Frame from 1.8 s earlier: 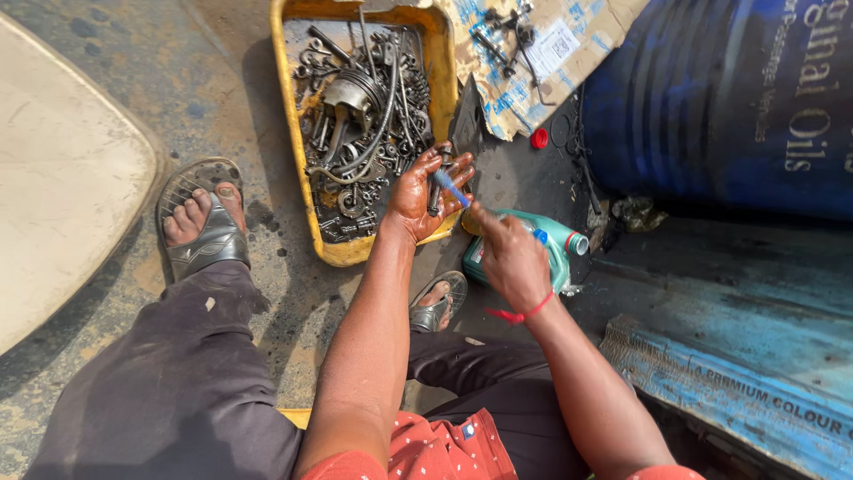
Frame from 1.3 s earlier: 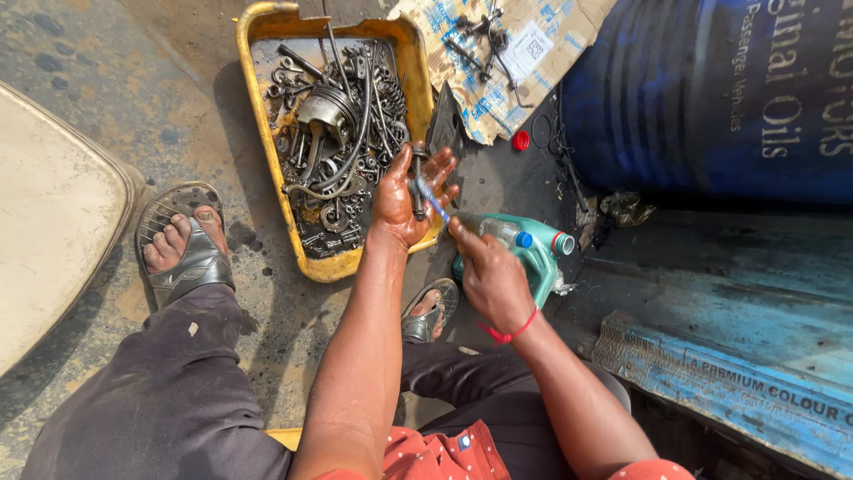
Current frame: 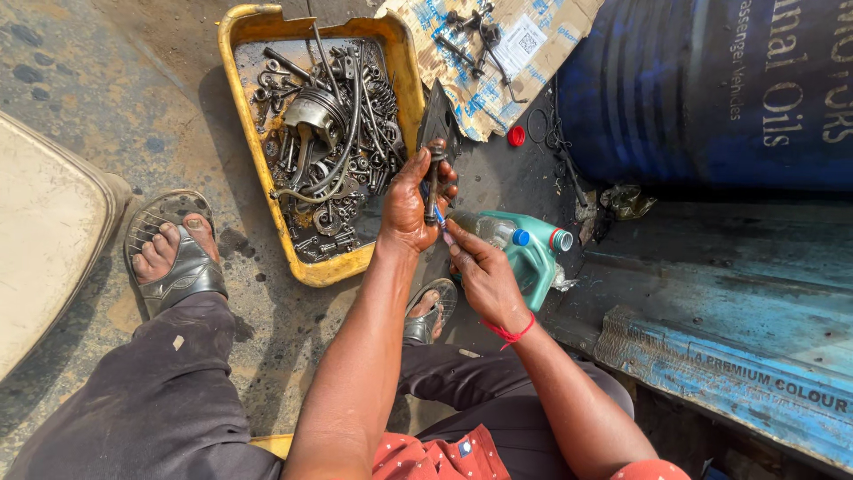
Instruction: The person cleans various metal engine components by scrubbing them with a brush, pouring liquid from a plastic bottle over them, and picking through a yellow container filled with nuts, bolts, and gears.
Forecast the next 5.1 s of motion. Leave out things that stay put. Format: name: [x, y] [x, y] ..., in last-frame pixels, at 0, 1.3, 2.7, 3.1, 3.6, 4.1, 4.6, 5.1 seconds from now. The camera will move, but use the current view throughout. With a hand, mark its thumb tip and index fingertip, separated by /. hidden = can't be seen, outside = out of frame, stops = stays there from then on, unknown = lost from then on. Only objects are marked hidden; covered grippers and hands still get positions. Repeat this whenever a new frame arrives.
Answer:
blue and white toothbrush: [443, 228] [472, 220] [479, 201] [470, 189] [459, 206] [477, 212] [468, 219] [459, 227]
short metal shaft with lever and spring: [432, 184] [420, 180] hidden hidden [423, 173] [436, 166] [447, 176] [444, 185]
left hand: [419, 148]/[436, 140] [407, 149]/[421, 144] [451, 181]/[446, 132] [461, 187]/[469, 164] [441, 186]/[416, 163] [447, 174]/[441, 159] [448, 188]/[449, 149] [445, 191]/[449, 147]
right hand: [451, 249]/[446, 225] [483, 244]/[477, 221] [496, 241]/[484, 205] [480, 230]/[472, 197] [484, 246]/[467, 208] [488, 234]/[482, 211] [478, 239]/[470, 217] [472, 242]/[463, 217]

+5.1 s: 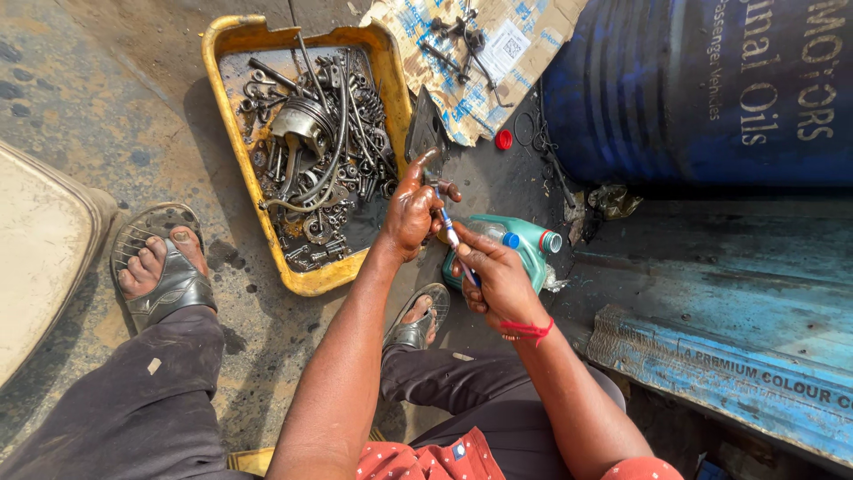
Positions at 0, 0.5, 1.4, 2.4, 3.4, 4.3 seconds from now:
blue and white toothbrush: [450, 232] [445, 239] [437, 234] [430, 239] [403, 229] [432, 221]
short metal shaft with lever and spring: [435, 191] [426, 200] [429, 194] [407, 197] hidden hidden
left hand: [435, 196]/[438, 153] [414, 166]/[438, 181] [406, 169]/[429, 182] [392, 162]/[426, 170] [333, 162]/[357, 179] [398, 161]/[402, 192]
right hand: [464, 247]/[454, 223] [458, 259]/[449, 237] [442, 259]/[435, 234] [444, 259]/[434, 236] [413, 248]/[407, 228] [453, 259]/[441, 226]

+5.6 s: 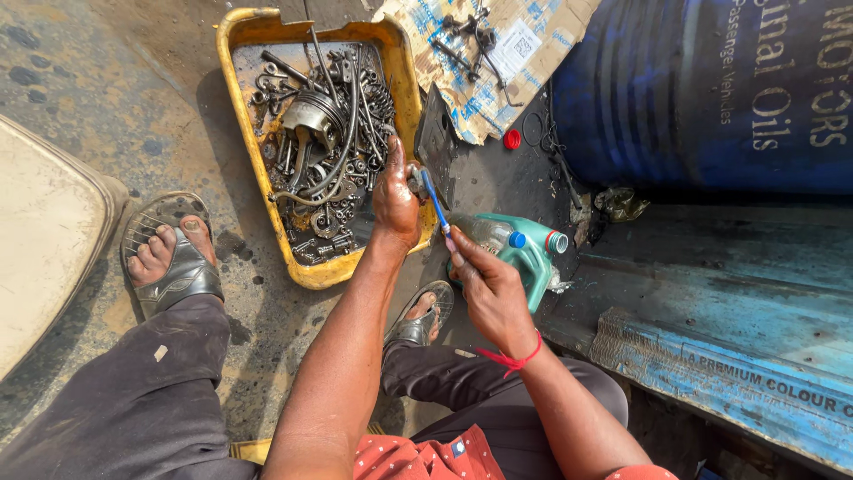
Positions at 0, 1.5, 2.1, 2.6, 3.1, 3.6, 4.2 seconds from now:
blue and white toothbrush: [445, 227] [489, 227] [478, 226] [480, 211] [477, 219] [481, 222] [486, 229]
short metal shaft with lever and spring: [416, 180] [444, 188] [442, 179] [441, 170] [441, 178] [442, 182] [414, 180]
left hand: [392, 136]/[415, 171] [436, 153]/[454, 188] [433, 151]/[432, 198] [445, 155]/[447, 167] [431, 153]/[438, 183] [428, 155]/[434, 177] [392, 147]/[413, 174]
right hand: [456, 251]/[453, 222] [495, 253]/[492, 225] [493, 255]/[485, 228] [497, 251]/[485, 223] [492, 255]/[483, 226] [495, 252]/[484, 224] [493, 257]/[489, 233]

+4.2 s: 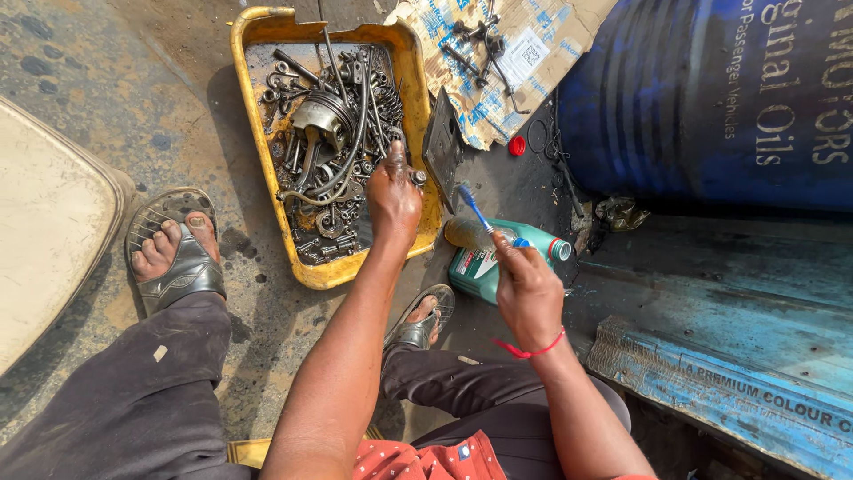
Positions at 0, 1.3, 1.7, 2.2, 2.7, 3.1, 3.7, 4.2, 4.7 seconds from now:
blue and white toothbrush: [489, 229] [480, 230] [477, 232] [453, 241] [451, 239] [455, 237] [443, 227] [450, 246] [448, 235]
short metal shaft with lever and spring: [416, 177] [444, 206] [408, 173] [394, 186] [396, 188] [377, 183] [396, 185] stops
left hand: [394, 143]/[416, 171] [451, 166]/[452, 214] [375, 125]/[409, 150] [350, 154]/[380, 172] [343, 156]/[373, 168] [322, 156]/[357, 174] [349, 163]/[371, 174] [353, 161]/[375, 174] [357, 151]/[379, 167]
right hand: [495, 257]/[492, 233] [490, 250]/[485, 228] [485, 260]/[483, 234] [469, 269]/[463, 236] [462, 266]/[461, 240] [458, 266]/[459, 238] [440, 257]/[441, 229] [457, 265]/[454, 238] [457, 268]/[453, 241]

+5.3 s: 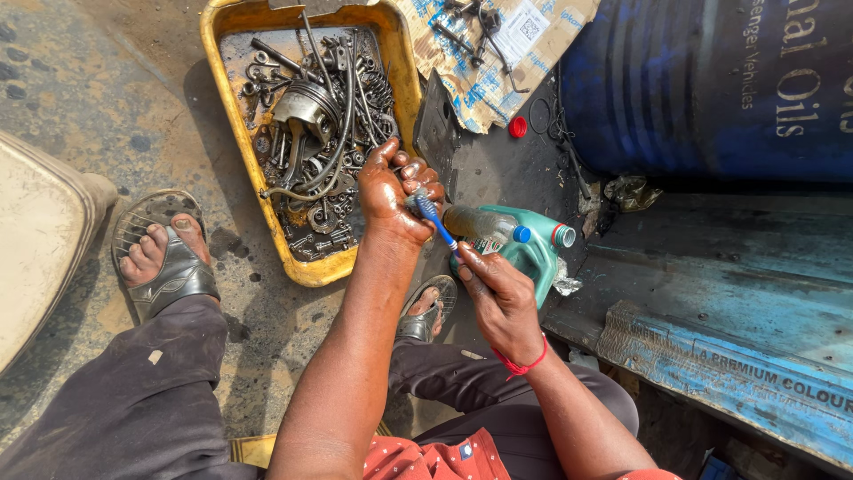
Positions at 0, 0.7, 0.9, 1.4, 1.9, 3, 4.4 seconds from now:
blue and white toothbrush: [450, 243] [457, 239] [469, 240] [443, 240] [440, 241] [453, 228] [436, 236]
short metal shaft with lever and spring: [405, 191] [410, 193] [425, 203] [417, 189] [405, 185] [395, 180] [398, 187]
left hand: [393, 139]/[397, 159] [383, 146]/[390, 163] [400, 152]/[404, 169] [372, 145]/[385, 163] [370, 158]/[383, 176] [354, 144]/[364, 161] [362, 145]/[365, 166]
right hand: [462, 270]/[461, 241] [471, 268]/[466, 243] [480, 263]/[474, 241] [444, 271]/[445, 241] [446, 260]/[440, 231] [464, 255]/[459, 229] [445, 264]/[441, 236]

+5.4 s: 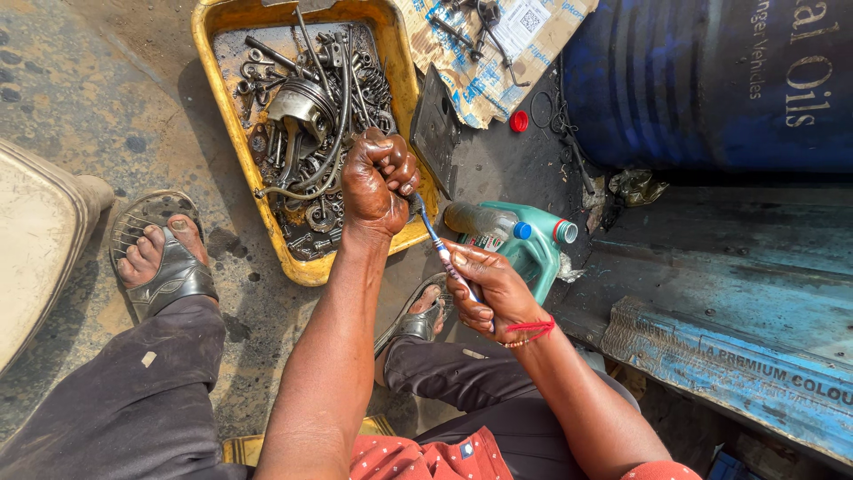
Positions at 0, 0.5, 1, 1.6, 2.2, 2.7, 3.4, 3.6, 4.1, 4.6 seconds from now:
blue and white toothbrush: [441, 249] [464, 241] [457, 232] [440, 241] [449, 246] [459, 241] [458, 225] [455, 233] [450, 242] [457, 224]
short metal shaft with lever and spring: [397, 187] [377, 176] [379, 173] [393, 194] [424, 186] [426, 173] [439, 196] hidden hidden hidden
left hand: [384, 140]/[373, 163] [344, 140]/[349, 161] [346, 144]/[357, 156] [371, 151]/[372, 174] [420, 143]/[428, 173] [388, 133]/[448, 149] [441, 148]/[472, 163] [445, 150]/[456, 152] [453, 170]/[455, 176] [428, 157]/[441, 168]
right hand: [458, 257]/[439, 246] [482, 247]/[455, 241] [464, 252]/[458, 227] [446, 266]/[444, 233] [454, 261]/[450, 237] [467, 260]/[466, 228] [469, 253]/[465, 218] [464, 254]/[458, 224] [460, 256]/[454, 225] [466, 250]/[461, 221]

